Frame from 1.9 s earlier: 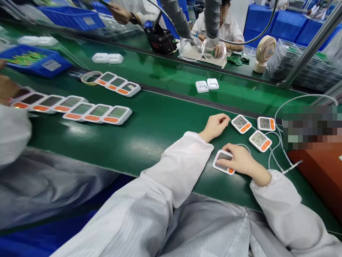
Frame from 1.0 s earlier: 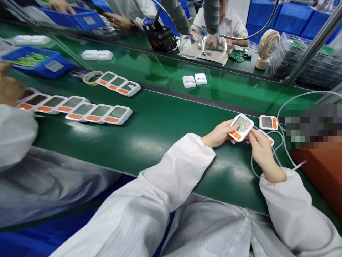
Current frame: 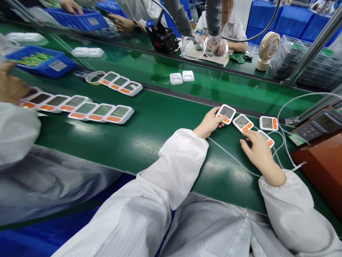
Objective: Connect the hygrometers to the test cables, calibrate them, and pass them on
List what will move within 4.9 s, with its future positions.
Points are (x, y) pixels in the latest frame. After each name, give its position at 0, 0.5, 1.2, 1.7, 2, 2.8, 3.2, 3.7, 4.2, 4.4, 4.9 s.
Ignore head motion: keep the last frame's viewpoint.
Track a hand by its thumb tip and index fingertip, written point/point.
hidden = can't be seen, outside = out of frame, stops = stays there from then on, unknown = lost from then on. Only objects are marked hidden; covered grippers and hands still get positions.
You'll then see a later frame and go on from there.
white and orange hygrometer: (266, 139) (255, 151) (243, 127) (222, 106) (210, 105) (213, 110) stops
white and orange hygrometer: (243, 124) (243, 124) (243, 124) (243, 124) (243, 124) (243, 123) (243, 124) (238, 116) (243, 126) (243, 128) (210, 100)
translucent test cable: (275, 151) (275, 151) (262, 142) (257, 140) (255, 146) stops
translucent test cable: hidden (266, 140) (266, 140) (266, 140) (266, 140) (266, 140) (266, 140) (266, 140) (273, 156) (275, 155) (259, 143)
left hand: (227, 117)/(225, 109) (225, 118)/(224, 115) (245, 130)/(248, 125) (225, 107)/(224, 105) (211, 106)/(211, 103) (241, 133)/(243, 121) (244, 130)/(239, 139) (239, 121)/(236, 121) (241, 130)/(242, 117) (242, 132)/(245, 118) (214, 105)/(212, 95)
right hand: (242, 140)/(241, 134) (247, 144)/(253, 140) (256, 129)/(250, 126) (231, 152)/(229, 152) (240, 140)/(238, 135) (242, 137)/(242, 125) (247, 133)/(247, 123) (236, 145)/(234, 131) (248, 134)/(245, 129) (250, 132)/(247, 139) (235, 146)/(231, 140)

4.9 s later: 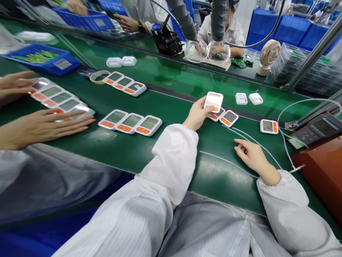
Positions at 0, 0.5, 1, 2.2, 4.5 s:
white and orange hygrometer: (213, 103) (202, 104) (205, 106) (205, 106) (201, 104)
white and orange hygrometer: (269, 126) (267, 126) (263, 130) (245, 131) hidden
translucent test cable: (287, 151) (287, 151) (287, 151) (285, 154) (279, 157)
left hand: (216, 107)/(215, 97) (202, 106)/(204, 101) (239, 124)/(240, 119) (245, 141)/(248, 130) (204, 112)/(201, 99)
right hand: (236, 148)/(232, 142) (261, 132)/(270, 117) (253, 131)/(265, 125) (251, 135)/(247, 135) (231, 148)/(228, 149)

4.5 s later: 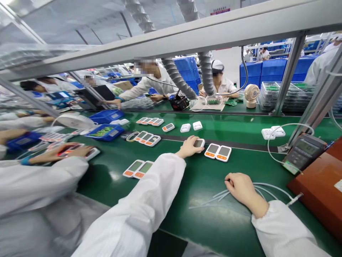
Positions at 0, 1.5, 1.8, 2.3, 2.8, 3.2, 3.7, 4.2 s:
white and orange hygrometer: (224, 153) (222, 150) (224, 150) (224, 122) (215, 132) stops
white and orange hygrometer: (212, 151) (210, 149) (213, 148) (215, 122) (206, 130) stops
white and orange hygrometer: (199, 143) (205, 123) stops
white and orange hygrometer: (144, 169) (144, 169) (144, 169) (144, 169) (144, 169) (172, 165) (194, 167) (199, 165)
left hand: (204, 149)/(201, 139) (233, 155)/(224, 143) (233, 164)/(228, 146) (228, 127)/(223, 121) (189, 151)/(181, 144) (184, 167)/(179, 159) (201, 167)/(196, 156) (207, 164)/(202, 155)

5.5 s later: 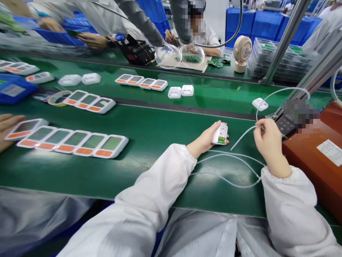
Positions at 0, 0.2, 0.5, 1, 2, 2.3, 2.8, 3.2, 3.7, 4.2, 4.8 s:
white and orange hygrometer: (220, 133) (223, 139) (224, 140) (221, 137) (223, 137) (223, 137) (223, 138) stops
translucent test cable: (247, 133) (259, 108) (278, 127) (238, 149) (243, 137) (238, 137) (236, 138) (236, 141) (239, 143) stops
left hand: (221, 120)/(227, 126) (227, 127)/(232, 130) (228, 127)/(234, 132) (225, 121)/(231, 127) (227, 124)/(232, 128) (227, 124)/(232, 128) (226, 121)/(232, 128) (229, 127)/(234, 129) stops
right hand: (259, 128)/(254, 126) (269, 124)/(273, 113) (274, 116)/(281, 103) (229, 143)/(232, 141) (245, 139)/(248, 134) (236, 139)/(236, 140) (235, 137)/(229, 136) (231, 140)/(231, 142) stops

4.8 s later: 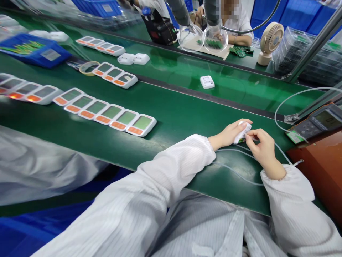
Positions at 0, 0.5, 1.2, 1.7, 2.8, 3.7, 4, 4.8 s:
white and orange hygrometer: (243, 133) (243, 133) (243, 132) (243, 132) (250, 126) stops
translucent test cable: (255, 138) (255, 139) (255, 138) (255, 138) (277, 146) stops
left hand: (248, 123)/(252, 124) (248, 123)/(252, 124) (249, 122)/(251, 123) (245, 120)/(252, 121) (252, 134)/(248, 115) (252, 134)/(250, 118) stops
right hand: (248, 135)/(247, 138) (247, 136)/(246, 139) (247, 135)/(246, 138) (249, 133)/(249, 134) (250, 130)/(253, 119) stops

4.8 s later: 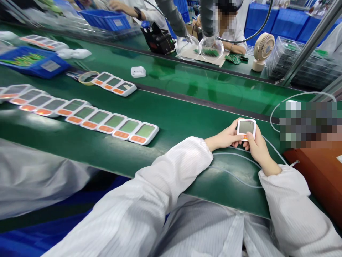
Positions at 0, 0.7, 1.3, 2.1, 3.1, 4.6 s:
white and orange hygrometer: (246, 129) (246, 129) (259, 129) (262, 127) stops
white and orange hygrometer: (144, 133) (144, 133) (144, 133) (144, 133) (197, 125) (239, 135)
translucent test cable: (243, 150) (243, 150) (243, 150) (231, 145) (241, 139) (250, 133)
left hand: (249, 137)/(246, 122) (249, 137)/(246, 121) (246, 139)/(249, 128) (222, 118)/(223, 115) (200, 125)/(194, 116) (241, 123)/(243, 125)
right hand: (247, 133)/(249, 122) (246, 133)/(248, 123) (263, 129)/(265, 122) (235, 145)/(233, 147) (244, 140)/(232, 134) (250, 133)/(246, 133)

